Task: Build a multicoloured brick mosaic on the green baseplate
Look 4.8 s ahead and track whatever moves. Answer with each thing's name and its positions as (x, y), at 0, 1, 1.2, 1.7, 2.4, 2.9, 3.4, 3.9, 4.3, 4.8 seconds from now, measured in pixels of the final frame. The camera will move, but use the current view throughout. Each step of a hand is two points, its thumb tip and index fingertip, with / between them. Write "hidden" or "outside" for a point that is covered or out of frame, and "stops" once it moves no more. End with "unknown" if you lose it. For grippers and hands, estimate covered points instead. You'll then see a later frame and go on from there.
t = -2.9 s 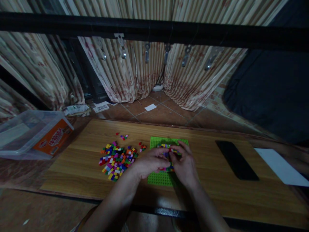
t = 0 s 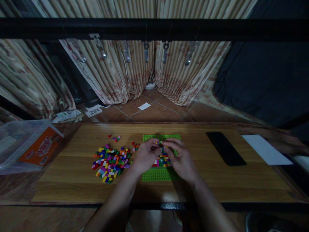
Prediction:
small orange brick: hidden hidden hidden hidden hidden hidden (136, 157) (140, 154) (156, 146) (173, 141)
small green brick: hidden hidden hidden hidden hidden hidden hidden (138, 153) (143, 146) (152, 147)
left hand: (162, 151)/(162, 143) (133, 149)/(137, 146) (133, 150)/(137, 147) (132, 150)/(137, 145) (120, 155)/(127, 151) (117, 162)/(126, 157) (135, 158)/(137, 160) (141, 156)/(141, 159) (142, 151)/(145, 147) (151, 150)/(155, 148)
right hand: (167, 149)/(161, 145) (164, 150)/(161, 148) (166, 150)/(163, 148) (166, 150)/(162, 149) (150, 162)/(146, 157) (134, 168)/(128, 162) (137, 161)/(136, 150) (140, 156)/(140, 155) (156, 146)/(157, 147) (174, 141)/(175, 143)

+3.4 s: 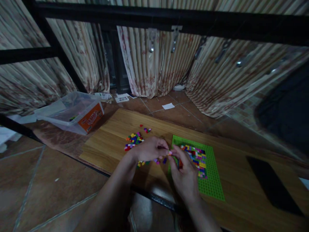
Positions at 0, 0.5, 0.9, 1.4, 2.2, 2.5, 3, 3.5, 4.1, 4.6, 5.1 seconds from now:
small orange brick: (170, 153) (178, 152) (199, 150) (218, 152) (222, 152) (222, 152) (220, 153) (220, 154) (211, 154) (207, 153) (194, 156)
small green brick: hidden (176, 150) (183, 145) (187, 149) hidden hidden hidden hidden hidden hidden hidden
left hand: (170, 153)/(169, 156) (180, 154)/(177, 156) (184, 150)/(184, 147) (186, 151)/(190, 152) (189, 152)/(188, 152) (192, 153)/(190, 154) (190, 151)/(190, 154) (193, 152)/(195, 155) (193, 153)/(192, 158) (190, 147)/(192, 147) (197, 156)/(194, 157)
right hand: (171, 157)/(172, 146) (178, 153)/(176, 153) (200, 150)/(199, 151) (221, 152)/(219, 154) (225, 154)/(222, 155) (225, 154)/(221, 156) (223, 154)/(220, 156) (222, 154)/(220, 156) (213, 154)/(210, 154) (206, 154)/(203, 153) (196, 158)/(190, 154)

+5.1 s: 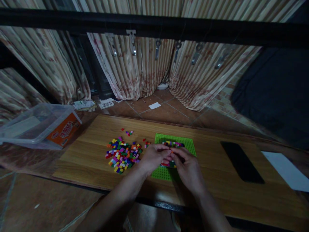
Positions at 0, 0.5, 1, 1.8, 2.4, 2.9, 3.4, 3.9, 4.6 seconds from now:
small orange brick: (171, 151) (163, 145) (163, 145) (163, 144) hidden hidden hidden hidden hidden
left hand: (174, 151)/(172, 152) (164, 147)/(165, 149) (162, 148)/(164, 150) (163, 146)/(165, 146) (165, 145)/(169, 147) (170, 146)/(174, 146) (169, 145)/(168, 140) (169, 145)/(169, 140) (142, 147)/(147, 144)
right hand: (173, 154)/(168, 150) (181, 150)/(179, 148) (174, 151)/(171, 149) (175, 147)/(177, 142) (174, 146)/(176, 142) (180, 144)/(178, 142) (178, 145)/(178, 142) (178, 146)/(177, 142) (175, 148)/(178, 142)

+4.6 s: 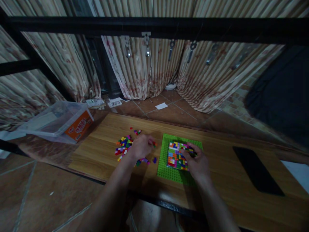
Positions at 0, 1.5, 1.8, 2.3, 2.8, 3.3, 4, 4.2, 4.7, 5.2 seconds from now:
small red brick: (156, 144) (156, 144) (156, 144) (156, 144) (156, 144) (156, 144) (171, 144) hidden hidden hidden
left hand: (150, 146)/(154, 144) (175, 146)/(178, 148) (175, 146)/(177, 146) (175, 145)/(178, 145) (162, 140)/(167, 136) (149, 142)/(153, 140) (170, 147)/(173, 147) (173, 149)/(178, 149) (176, 148)/(180, 148) (174, 148)/(178, 145)

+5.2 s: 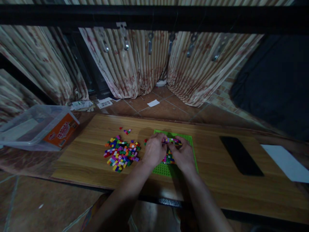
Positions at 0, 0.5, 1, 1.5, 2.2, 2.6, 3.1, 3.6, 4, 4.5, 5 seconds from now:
left hand: (164, 145)/(168, 141) (164, 145)/(168, 142) (141, 140)/(147, 137) (146, 140)/(150, 140) (164, 145)/(168, 145) (164, 145)/(165, 145) (163, 143)/(165, 146) (163, 143)/(164, 146) (161, 143)/(163, 144) (141, 143)/(144, 141) (153, 143)/(156, 144)

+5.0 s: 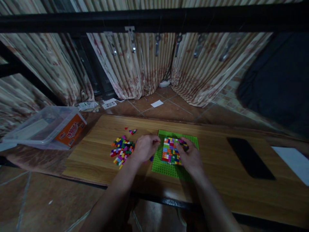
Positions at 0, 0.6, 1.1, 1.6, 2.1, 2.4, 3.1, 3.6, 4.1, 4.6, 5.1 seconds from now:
left hand: (158, 143)/(161, 144) (171, 147)/(174, 147) (170, 146)/(173, 140) (170, 146)/(173, 142) (170, 147)/(173, 135) (151, 139)/(156, 136) (149, 145)/(152, 145) (167, 147)/(172, 147) (168, 147)/(172, 143) (167, 147)/(172, 135) (167, 146)/(170, 133)

